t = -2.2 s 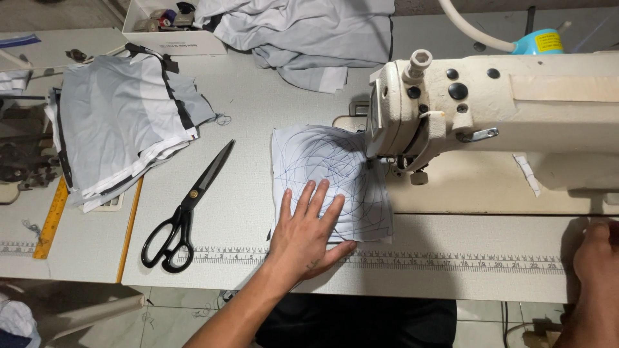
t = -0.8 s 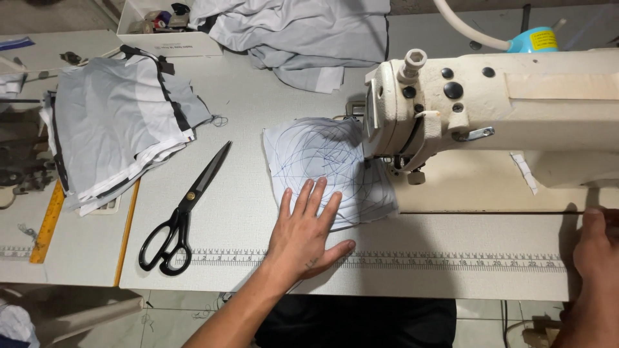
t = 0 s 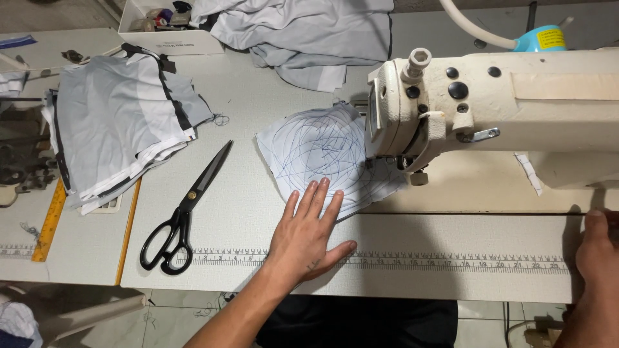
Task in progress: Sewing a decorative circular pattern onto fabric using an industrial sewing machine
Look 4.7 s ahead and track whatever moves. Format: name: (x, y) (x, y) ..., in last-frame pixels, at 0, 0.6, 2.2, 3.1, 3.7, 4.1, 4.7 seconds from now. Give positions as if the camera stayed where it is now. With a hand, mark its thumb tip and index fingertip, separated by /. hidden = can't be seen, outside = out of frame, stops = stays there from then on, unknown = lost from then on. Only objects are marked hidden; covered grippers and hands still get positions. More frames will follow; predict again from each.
pale fabric square with blue circular stitching: (329, 162) (327, 156) (319, 164) (324, 167) (325, 172) (324, 157) (325, 145)
left hand: (356, 243)/(341, 190) (362, 251)/(342, 194) (352, 190)/(354, 157) (348, 195)/(332, 154) (358, 197)/(331, 162) (334, 187)/(317, 143) (331, 174)/(320, 132)
right hand: (598, 211)/(594, 216) (598, 212)/(592, 216) (613, 231)/(610, 229) (356, 255)/(374, 211) (364, 245)/(384, 207) (354, 230)/(376, 198) (349, 222)/(364, 191)

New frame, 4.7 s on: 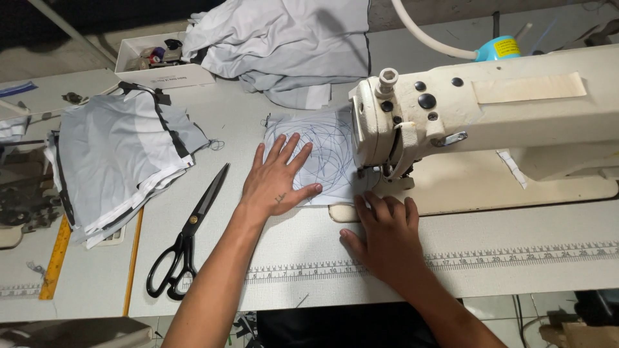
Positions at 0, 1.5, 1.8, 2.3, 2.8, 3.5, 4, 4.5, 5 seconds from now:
pale fabric square with blue circular stitching: (315, 159) (317, 206) (318, 205) (318, 203) (318, 200) (317, 195) (317, 184) (313, 176) (312, 177)
left hand: (323, 186)/(310, 147) (351, 281)/(330, 233) (351, 282)/(329, 233) (352, 283)/(328, 234) (352, 283)/(328, 233) (351, 283)/(328, 234) (336, 200)/(322, 166) (338, 190)/(320, 152) (333, 200)/(310, 166)
right hand: (345, 231)/(356, 199) (347, 268)/(347, 232) (346, 266)/(348, 229) (346, 265)/(350, 228) (345, 264)/(351, 226) (347, 263)/(352, 226) (337, 260)/(346, 225) (332, 256)/(341, 220) (338, 253)/(345, 216)

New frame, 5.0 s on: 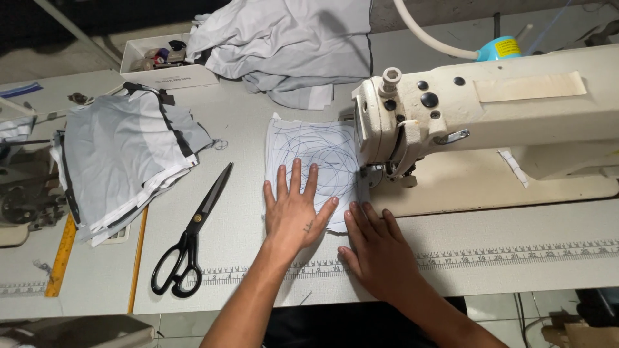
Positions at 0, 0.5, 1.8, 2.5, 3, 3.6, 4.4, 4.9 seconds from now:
pale fabric square with blue circular stitching: (315, 175) (313, 176) (310, 169) (305, 166) (301, 175) (302, 190) stops
left hand: (336, 198)/(313, 164) (337, 207)/(312, 174) (339, 211)/(313, 178) (338, 212)/(313, 179) (348, 255)/(326, 211) (373, 293)/(341, 239) (388, 296)/(354, 248) (393, 286)/(358, 237)
right hand: (341, 250)/(348, 214) (346, 247)/(355, 210) (350, 240)/(358, 204) (349, 238)/(357, 202) (349, 237)/(353, 203) (346, 240)/(346, 208) (352, 237)/(354, 212) (357, 234)/(355, 212)

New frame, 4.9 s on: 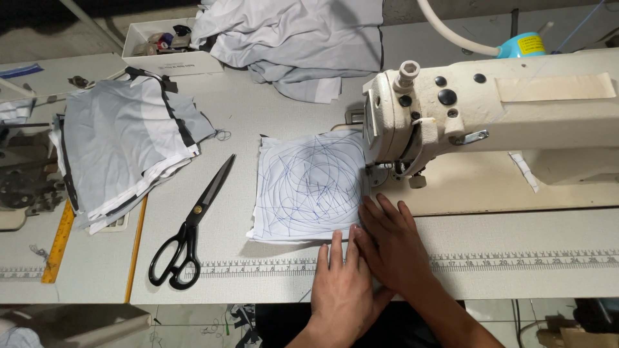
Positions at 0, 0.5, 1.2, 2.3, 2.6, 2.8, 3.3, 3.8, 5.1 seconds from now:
pale fabric square with blue circular stitching: (309, 187) (310, 181) (311, 172) (307, 169) (306, 169) (310, 180) (314, 193) (319, 194) (318, 176)
left hand: (395, 286)/(361, 235) (379, 282)/(363, 230) (340, 181)/(318, 146) (351, 193)/(320, 157) (350, 196)/(321, 163) (356, 214)/(329, 179) (372, 261)/(352, 215) (374, 260)/(358, 217) (356, 234)/(345, 199)

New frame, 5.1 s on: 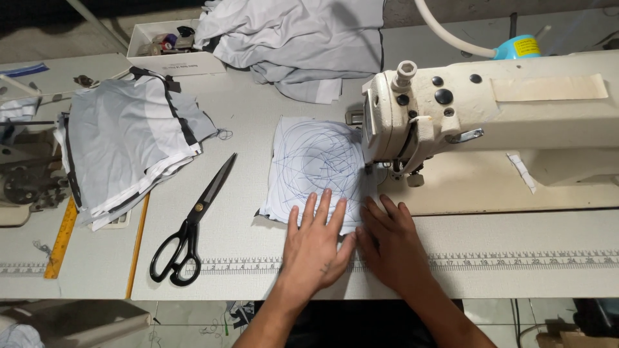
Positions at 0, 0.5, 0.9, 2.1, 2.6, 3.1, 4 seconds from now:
pale fabric square with blue circular stitching: (317, 175) (319, 167) (316, 165) (317, 164) (313, 161) (311, 160) (311, 191)
left hand: (354, 232)/(343, 197) (353, 174)/(340, 140) (354, 177)/(337, 141) (358, 188)/(335, 146) (358, 187)/(333, 144) (356, 185)/(330, 146) (367, 257)/(348, 201)

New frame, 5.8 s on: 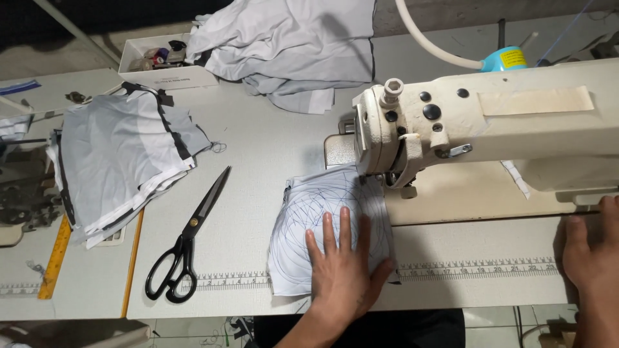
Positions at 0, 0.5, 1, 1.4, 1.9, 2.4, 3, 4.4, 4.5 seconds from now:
pale fabric square with blue circular stitching: (332, 232) (346, 242) (349, 247) (348, 246) (345, 236) (344, 225) (341, 215) (330, 194) (331, 193)
left hand: (393, 262)/(365, 217) (413, 291)/(388, 238) (418, 300)/(393, 247) (417, 302)/(393, 245) (414, 297)/(391, 239) (410, 295)/(388, 235) (401, 286)/(383, 231) (334, 213)/(314, 174) (333, 212)/(314, 173)

